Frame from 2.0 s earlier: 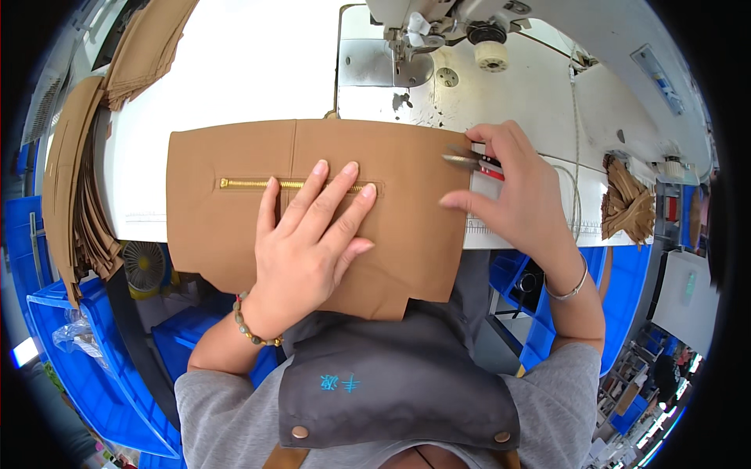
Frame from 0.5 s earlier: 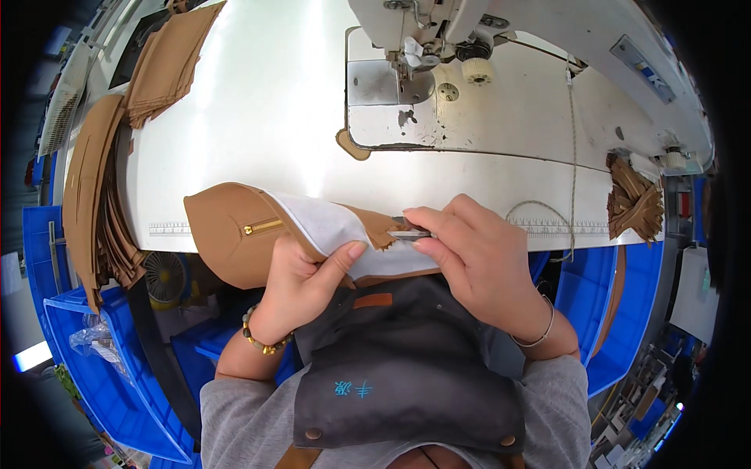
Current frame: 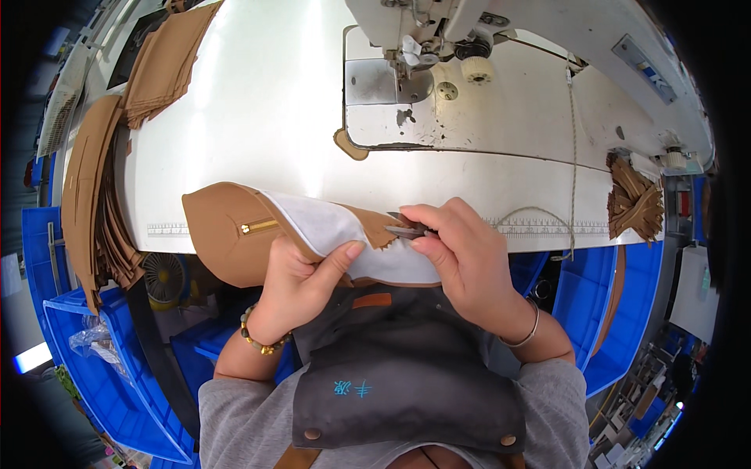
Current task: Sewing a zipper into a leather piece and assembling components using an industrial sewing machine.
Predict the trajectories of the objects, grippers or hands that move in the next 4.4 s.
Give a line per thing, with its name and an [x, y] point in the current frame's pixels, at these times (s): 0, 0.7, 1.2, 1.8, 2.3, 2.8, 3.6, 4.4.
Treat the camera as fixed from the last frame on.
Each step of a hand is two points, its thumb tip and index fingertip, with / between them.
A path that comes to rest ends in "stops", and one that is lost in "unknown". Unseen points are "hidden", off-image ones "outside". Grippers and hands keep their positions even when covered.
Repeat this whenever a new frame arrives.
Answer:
brown leather panel with gold zipper: [307, 234] [309, 234] [307, 233] [306, 233] [306, 232] [307, 230] [315, 219] [321, 138]
red-handled thread snips: [414, 230] [418, 230] [415, 232] [441, 220] [417, 218] [439, 206] [531, 155] [578, 142]
left hand: [356, 245]/[360, 244] [355, 245]/[360, 242] [354, 244]/[359, 241] [355, 245]/[361, 238] [357, 247]/[361, 244] [356, 246]/[359, 241] [353, 271]/[351, 190] [314, 127]/[333, 79]
right hand: [410, 246]/[408, 211] [414, 241]/[420, 224] [413, 243]/[419, 224] [413, 242]/[423, 211] [391, 234]/[400, 227] [424, 219]/[431, 195] [519, 160]/[525, 152] [415, 187]/[413, 125]

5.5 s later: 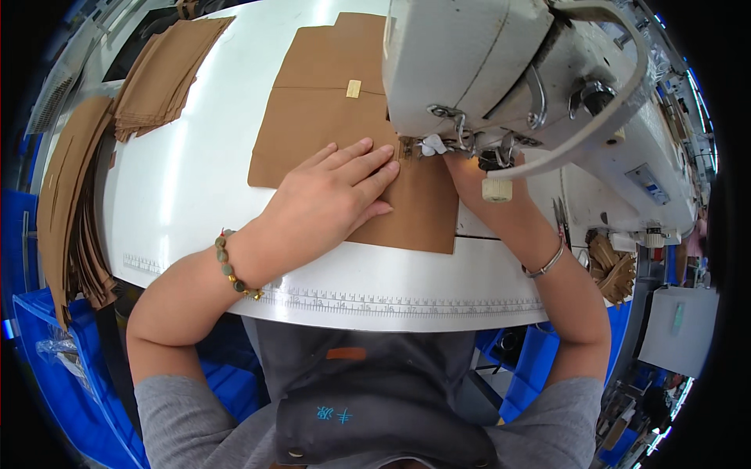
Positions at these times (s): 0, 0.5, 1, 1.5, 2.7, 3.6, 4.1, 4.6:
brown leather panel with gold zipper: [358, 135] [388, 155] [414, 157] [441, 168] [443, 180] [443, 165] [435, 161] [432, 151]
left hand: [381, 210]/[395, 165] [381, 197]/[375, 148] [375, 195]/[380, 137] [372, 202]/[388, 157] [381, 200]/[398, 178] [340, 159]/[346, 147] [390, 223]/[398, 164] [398, 210]/[407, 164]
right hand: [446, 173]/[461, 179] [452, 197]/[458, 173] [451, 224]/[446, 208] [450, 212]/[460, 170] [450, 219]/[457, 198] [431, 211]/[452, 178] [431, 210]/[437, 157] unknown

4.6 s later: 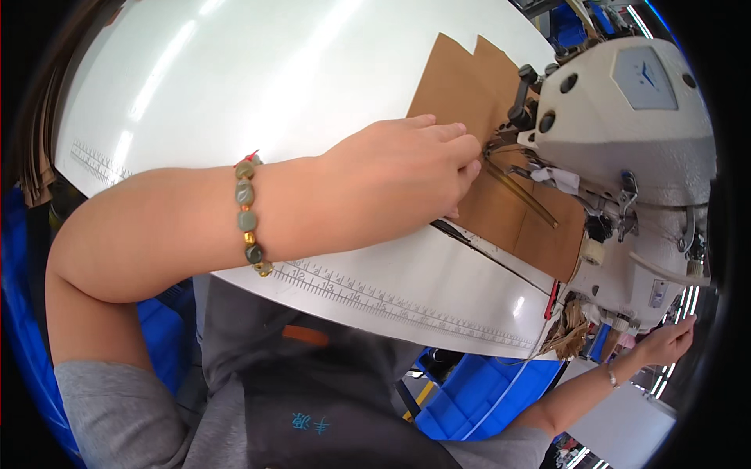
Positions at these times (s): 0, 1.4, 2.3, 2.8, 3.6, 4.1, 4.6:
brown leather panel with gold zipper: [502, 164] [502, 169] [500, 167] [500, 167] [503, 172] [505, 184] [509, 194]
left hand: [437, 204]/[468, 162] [440, 205]/[449, 171] [435, 203]/[442, 177] [444, 223]/[456, 175] [434, 209]/[458, 169] [429, 205]/[465, 164] [419, 203]/[455, 162]
right hand: [687, 319]/[685, 316] [650, 324]/[645, 321] [653, 321]/[644, 329] [649, 326]/[645, 321] [637, 323]/[641, 319] [636, 338]/[638, 331] [463, 214]/[484, 184]

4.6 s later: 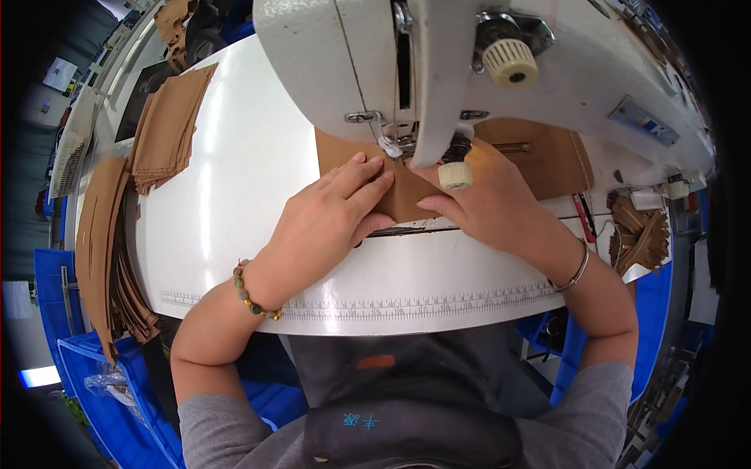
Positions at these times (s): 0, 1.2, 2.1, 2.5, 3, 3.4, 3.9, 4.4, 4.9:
brown leather panel with gold zipper: [452, 162] [451, 154] [450, 155] [444, 248] [440, 252] [441, 251] [442, 243] stops
left hand: [383, 222]/[387, 176] [384, 210]/[384, 167] [377, 203]/[379, 165] [381, 219]/[381, 175] [386, 253]/[389, 182] [390, 251]/[392, 181] [393, 241]/[391, 171] stops
right hand: [424, 207]/[423, 172] [423, 200]/[424, 166] [453, 176]/[462, 145] [436, 280]/[435, 238] [425, 242]/[433, 193] [418, 248]/[427, 190] [420, 244]/[424, 181] [419, 243]/[420, 176] [420, 232]/[408, 182]

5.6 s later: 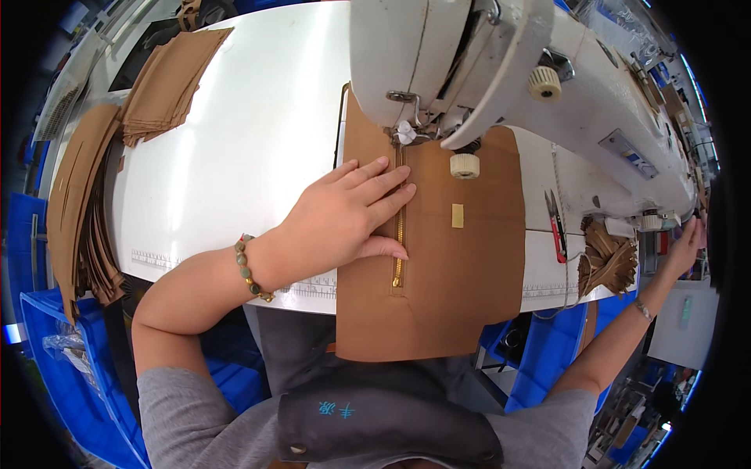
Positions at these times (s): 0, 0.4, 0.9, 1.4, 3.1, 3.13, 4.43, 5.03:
brown leather panel with gold zipper: [429, 229] [415, 262] [415, 261] [413, 256] [398, 283] [397, 287] [401, 275] [399, 280]
red-handled thread snips: [556, 226] [556, 226] [556, 226] [556, 226] [555, 220] [555, 220] [435, 173] [530, 192]
left hand: [396, 253]/[409, 185] [377, 311]/[390, 241] [376, 311]/[387, 250] [379, 306]/[387, 248] [357, 336]/[366, 285] [354, 346]/[364, 294] [368, 315]/[360, 317] [363, 317]/[354, 323]
right hand: [693, 217]/[694, 210] [695, 196]/[693, 189] [694, 194]/[694, 190] [676, 251]/[690, 222] [512, 217]/[524, 195] [535, 215]/[548, 197] [434, 189]/[445, 172] [520, 198]/[526, 178]

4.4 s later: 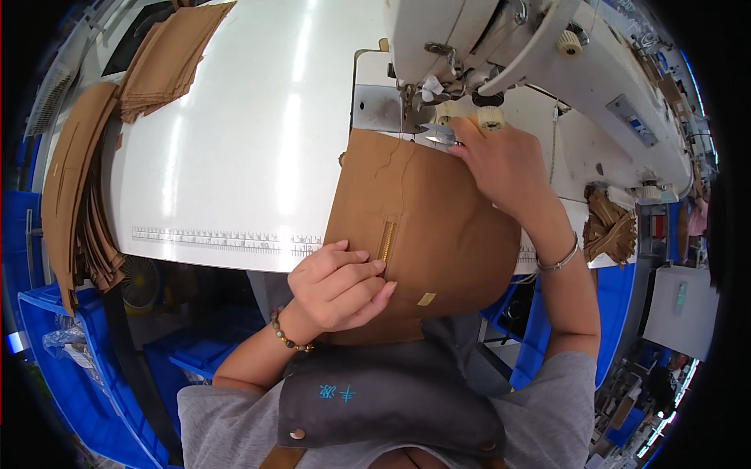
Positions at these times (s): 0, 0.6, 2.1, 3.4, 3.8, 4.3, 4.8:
brown leather panel with gold zipper: [417, 237] [414, 242] [621, 330] hidden hidden hidden hidden
red-handled thread snips: [446, 137] [535, 159] [552, 161] [552, 161] [552, 161] [542, 157] [556, 200]
left hand: [384, 279]/[376, 281] [379, 281]/[370, 288] [326, 259]/[331, 241] [351, 112]/[340, 83] [351, 112]/[358, 88] [352, 138]/[394, 105] [335, 84]/[342, 80]
right hand: [446, 151]/[456, 136] [527, 164]/[532, 145] [626, 384]/[627, 379] [377, 289]/[365, 220] [381, 276]/[382, 236] [546, 187]/[555, 164] [563, 219]/[571, 209]

